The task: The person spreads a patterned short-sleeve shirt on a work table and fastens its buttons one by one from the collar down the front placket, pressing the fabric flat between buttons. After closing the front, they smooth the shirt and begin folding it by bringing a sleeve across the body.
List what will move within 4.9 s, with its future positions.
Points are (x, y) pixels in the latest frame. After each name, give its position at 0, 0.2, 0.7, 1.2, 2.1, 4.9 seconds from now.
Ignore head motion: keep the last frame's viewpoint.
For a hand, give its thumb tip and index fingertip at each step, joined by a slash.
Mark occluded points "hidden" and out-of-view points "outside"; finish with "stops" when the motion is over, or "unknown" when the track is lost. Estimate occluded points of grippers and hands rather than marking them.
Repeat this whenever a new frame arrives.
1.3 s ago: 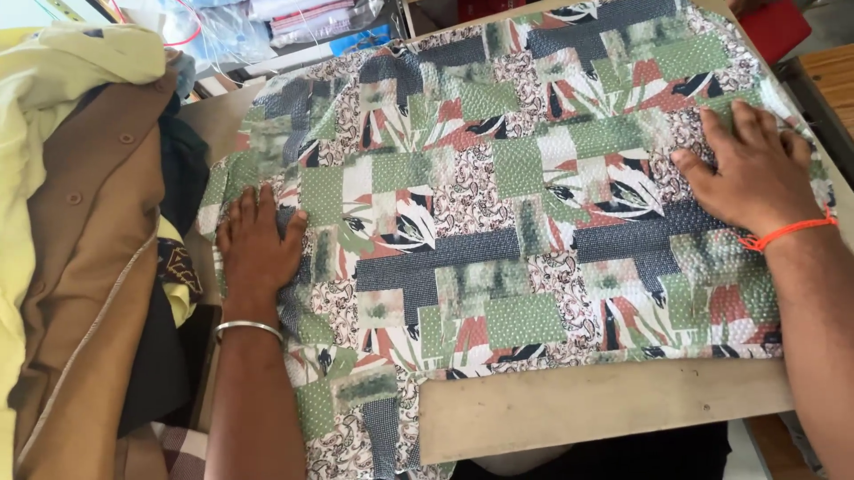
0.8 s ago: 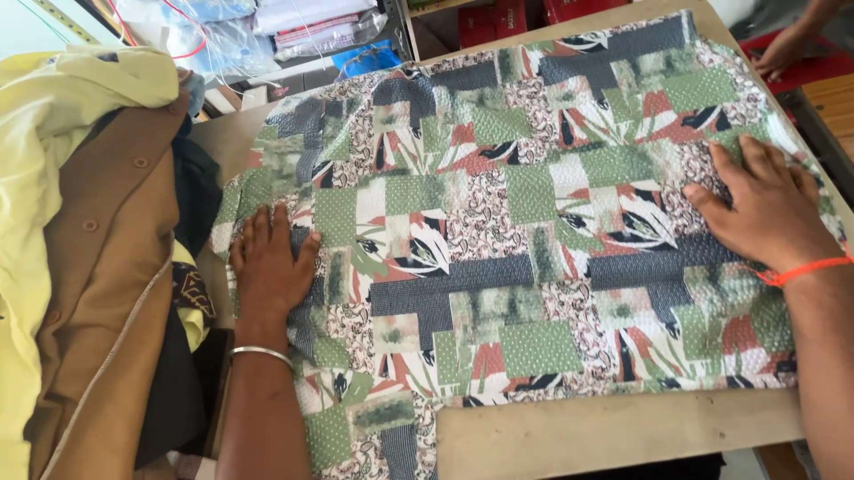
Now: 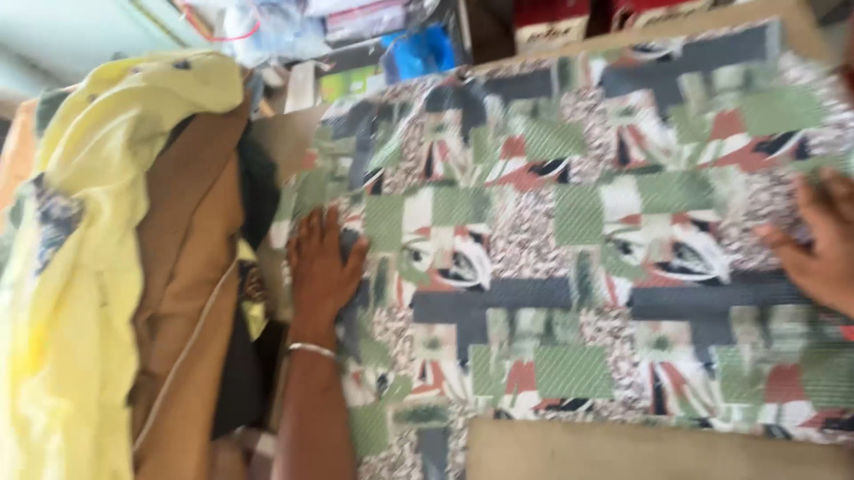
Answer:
green patchwork-patterned short-sleeve shirt: (550, 247) (548, 248) (553, 281) (557, 277) (570, 272) (595, 281)
left hand: (362, 247)/(330, 213) (358, 244)/(328, 209) (360, 317)/(326, 270) (347, 451)/(343, 399) outside/(364, 465) (360, 297)/(367, 291)
right hand: (755, 234)/(793, 193) (768, 243)/(810, 199) (792, 269)/(815, 235) (794, 242)/(825, 205) outside outside

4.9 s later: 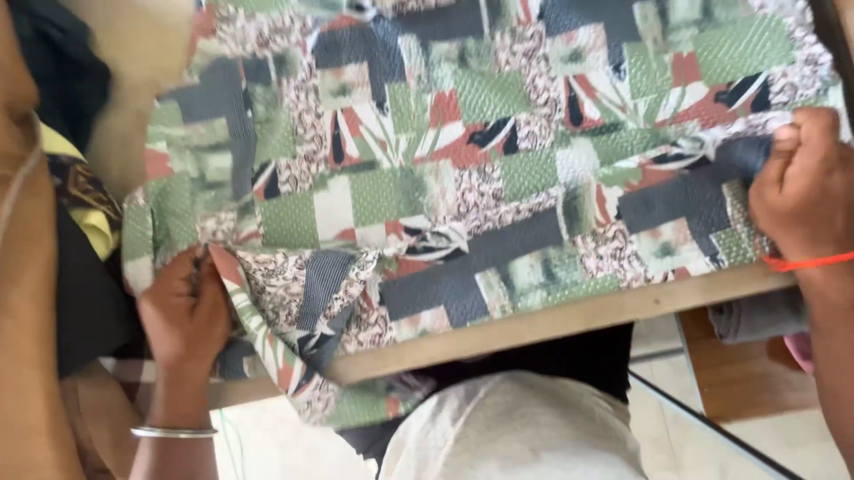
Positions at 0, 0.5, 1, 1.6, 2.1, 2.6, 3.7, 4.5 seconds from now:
green patchwork-patterned short-sleeve shirt: (487, 180) (453, 165) (458, 161) (462, 165) (474, 161) (457, 159) (434, 129) (441, 119)
left hand: (205, 259)/(214, 248) (151, 218)/(166, 210) (181, 257)/(130, 204) (390, 305)/(347, 247) (310, 400)/(241, 383) (216, 438)/(229, 393) outside/(313, 387) (368, 479)/(368, 383)
right hand: (787, 126)/(792, 124) (794, 126)/(783, 127) (657, 213)/(672, 163) (658, 185)/(722, 131) (695, 211)/(701, 202) (695, 204)/(709, 171) (435, 457)/(413, 384) (526, 433)/(495, 390)

